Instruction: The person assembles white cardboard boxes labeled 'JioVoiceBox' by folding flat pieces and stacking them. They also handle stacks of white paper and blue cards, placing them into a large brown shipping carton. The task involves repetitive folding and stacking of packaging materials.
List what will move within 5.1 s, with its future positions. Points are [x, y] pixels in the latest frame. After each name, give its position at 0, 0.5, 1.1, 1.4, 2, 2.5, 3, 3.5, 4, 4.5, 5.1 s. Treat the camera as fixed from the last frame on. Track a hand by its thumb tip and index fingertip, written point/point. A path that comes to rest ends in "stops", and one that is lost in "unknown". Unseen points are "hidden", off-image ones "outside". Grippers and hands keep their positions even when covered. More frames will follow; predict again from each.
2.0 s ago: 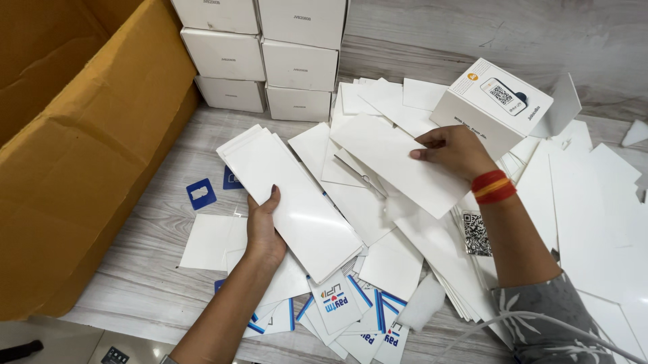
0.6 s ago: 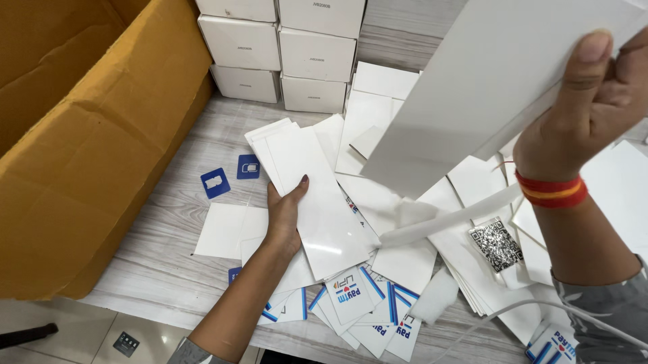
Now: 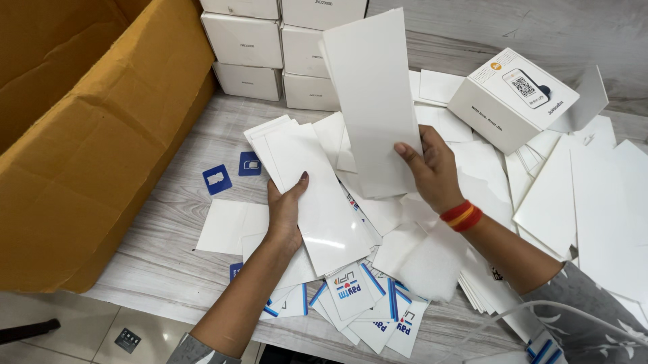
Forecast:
thick stack of white sheets: [312, 196] [315, 211] [313, 193] [310, 199] [308, 195] [310, 197] [311, 206] [309, 207] stops
few long white sheets: [373, 104] [324, 166] [328, 150] [310, 180] [311, 185] [337, 166] [304, 187] hidden hidden hidden hidden
large torn white foam sheet: [451, 238] [451, 238] [451, 238] [451, 238] [451, 238] [451, 238] [451, 238] [451, 238] [524, 244] [525, 277] [589, 325]
left hand: [307, 177]/[291, 172] [297, 170]/[288, 169] [286, 165]/[290, 166] [273, 162]/[295, 164] [259, 164]/[291, 161] [290, 166]/[289, 165] [316, 177]/[293, 167] [319, 183]/[300, 170] [318, 187]/[297, 173] stops
right hand: [396, 146]/[398, 136] [340, 173]/[370, 185] [329, 179]/[354, 186] [294, 182]/[334, 202] [309, 240]/[314, 171] [348, 182]/[345, 142] [358, 189]/[360, 186] [450, 309]/[419, 247] [483, 324]/[465, 264] [486, 259]/[498, 202] [554, 275]/[516, 247]

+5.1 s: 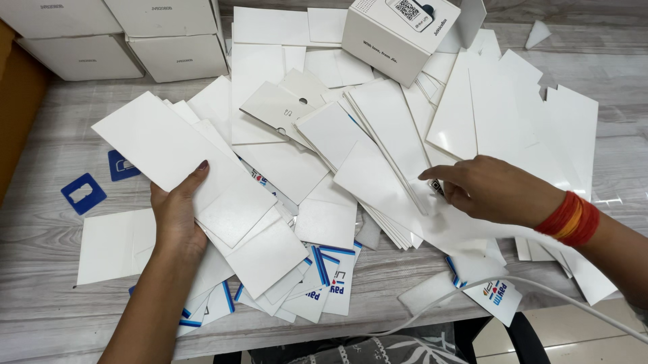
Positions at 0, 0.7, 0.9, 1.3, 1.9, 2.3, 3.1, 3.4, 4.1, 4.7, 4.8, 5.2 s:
thick stack of white sheets: [200, 192] [198, 189] [195, 190] [196, 190] [303, 161] [285, 141] [292, 152] [302, 171] [302, 181] [348, 150] stops
large torn white foam sheet: [491, 227] [563, 231] [563, 231] [563, 231] [587, 212] [580, 178] [628, 148] [600, 161] outside outside stops
small white foam piece: [426, 294] [426, 294] [440, 301] [474, 272] [519, 234] [546, 223] [588, 190] [567, 198] hidden hidden hidden hidden
fanned bunch of white sheets: [476, 116] [476, 116] [476, 116] [476, 116] [476, 116] [476, 116] [476, 116] [476, 116] [476, 116] [467, 118] [470, 121] [490, 104]
left hand: [208, 169]/[179, 160] [208, 165]/[180, 157] [203, 168]/[175, 158] [192, 162]/[189, 155] [314, 161]/[295, 138] [301, 156]/[290, 131] [294, 171]/[282, 146] [315, 165]/[297, 148] [315, 165]/[302, 145] [363, 139]/[324, 113] [365, 143]/[324, 114] [367, 145]/[328, 119]
right hand: [460, 191]/[426, 173] [425, 322]/[396, 279] [444, 327]/[419, 294] [491, 293]/[497, 255] [516, 250]/[522, 227] [532, 233]/[552, 230] [568, 201]/[583, 166] [560, 212]/[571, 173] [584, 197]/[644, 200] [429, 131]/[453, 126] [437, 134]/[454, 132] [514, 104]/[516, 85]

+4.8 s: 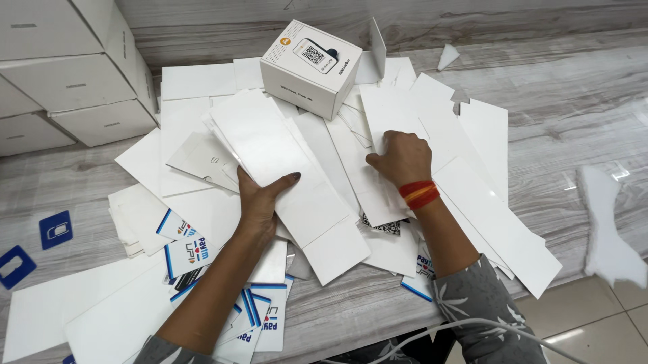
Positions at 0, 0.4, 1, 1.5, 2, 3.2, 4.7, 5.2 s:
thick stack of white sheets: [287, 184] [290, 185] [288, 186] [290, 197] [296, 179] [284, 181] [312, 184] [278, 198]
fanned bunch of white sheets: [395, 142] [401, 127] [421, 98] [307, 152] [304, 169] hidden hidden hidden
left hand: [297, 178]/[259, 156] [300, 179]/[264, 160] [296, 171]/[267, 158] [281, 163]/[261, 154] [295, 175]/[267, 156] [250, 167]/[269, 153] [311, 215]/[258, 144] [296, 213]/[286, 190]
right hand: [372, 156]/[388, 152] [425, 123]/[425, 105] [459, 112]/[452, 90] [349, 158]/[347, 140] [351, 160]/[350, 143] [283, 210]/[287, 174] [312, 226]/[365, 161] [291, 235]/[334, 170]

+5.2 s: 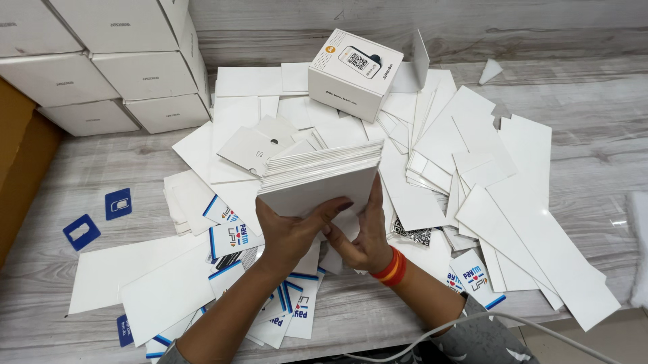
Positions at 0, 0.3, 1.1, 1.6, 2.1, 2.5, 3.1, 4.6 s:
thick stack of white sheets: [322, 187] [283, 174] [319, 166] outside outside outside outside hidden
large brown shipping carton: [20, 157] [20, 157] outside hidden hidden hidden hidden hidden
left hand: [338, 201]/[330, 180] [302, 187]/[288, 173] outside outside outside outside outside [293, 276]/[280, 221]
right hand: [328, 224]/[377, 165] [313, 223]/[320, 188] [324, 198]/[329, 182] outside/[48, 85] outside outside outside [415, 198]/[460, 167]

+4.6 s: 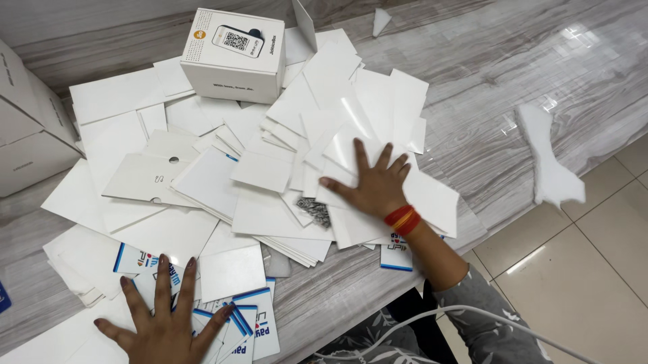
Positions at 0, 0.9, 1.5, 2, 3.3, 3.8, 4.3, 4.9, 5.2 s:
large torn white foam sheet: [547, 157] [576, 224] hidden hidden hidden hidden hidden hidden hidden
thin stack of white sheets: hidden [357, 184] [358, 168] [243, 181] [206, 197] [210, 201] [199, 199] [211, 199] [222, 205]
long white sheet: hidden [327, 207] [327, 207] [339, 205] [208, 240] [163, 197] [188, 193] hidden hidden
long white sheet: hidden hidden hidden hidden [330, 210] [330, 210] [345, 197] [236, 191] [217, 202]
left hand: [226, 309]/[189, 260] [221, 304]/[195, 266] [205, 285]/[127, 250] [245, 173]/[227, 151] [176, 184]/[227, 156] [157, 181]/[227, 150] [149, 181]/[214, 146] [206, 177]/[240, 167] [208, 176]/[246, 167]
right hand: [325, 184]/[358, 139] [492, 166]/[540, 165] [346, 181]/[378, 135] [308, 188]/[302, 160] [234, 274]/[238, 195] [226, 279]/[217, 215] [339, 208]/[352, 142] [262, 172]/[255, 130] [242, 191]/[236, 162]

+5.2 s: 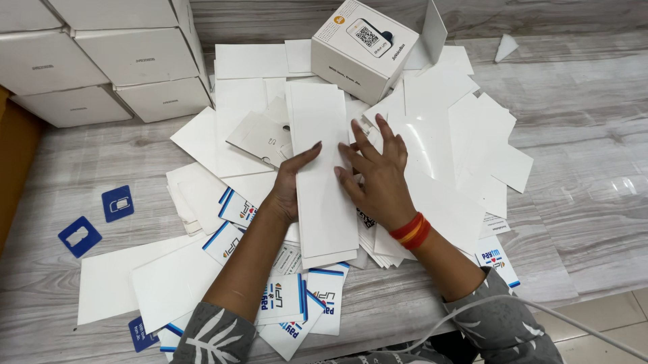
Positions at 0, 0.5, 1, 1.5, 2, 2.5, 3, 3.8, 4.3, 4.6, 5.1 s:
thin stack of white sheets: [322, 174] [320, 174] [329, 160] [268, 87] [288, 147] [291, 143] [306, 158] [312, 167] stops
small bunch of long white sheets: [425, 142] [422, 138] [460, 100] [428, 89] [394, 86] [404, 80] [469, 106] stops
pair of wide white sheets: hidden hidden hidden hidden [472, 149] [472, 149] [472, 149] [464, 144] [490, 124] [596, 66] [526, 79]
left hand: [316, 144]/[345, 148] [317, 143]/[353, 144] [325, 138]/[338, 137] [287, 116]/[286, 114] [274, 123]/[266, 114] [281, 121]/[273, 109] [299, 129]/[287, 121] [313, 138]/[295, 128] stops
right hand: [340, 168]/[344, 140] [395, 137]/[453, 102] [487, 61]/[496, 57] [419, 89]/[440, 71] [385, 106]/[400, 82] [380, 113]/[420, 71] [326, 167]/[341, 134] [419, 136]/[488, 97] [504, 104]/[512, 100] [594, 85]/[639, 81] [489, 100]/[550, 85]

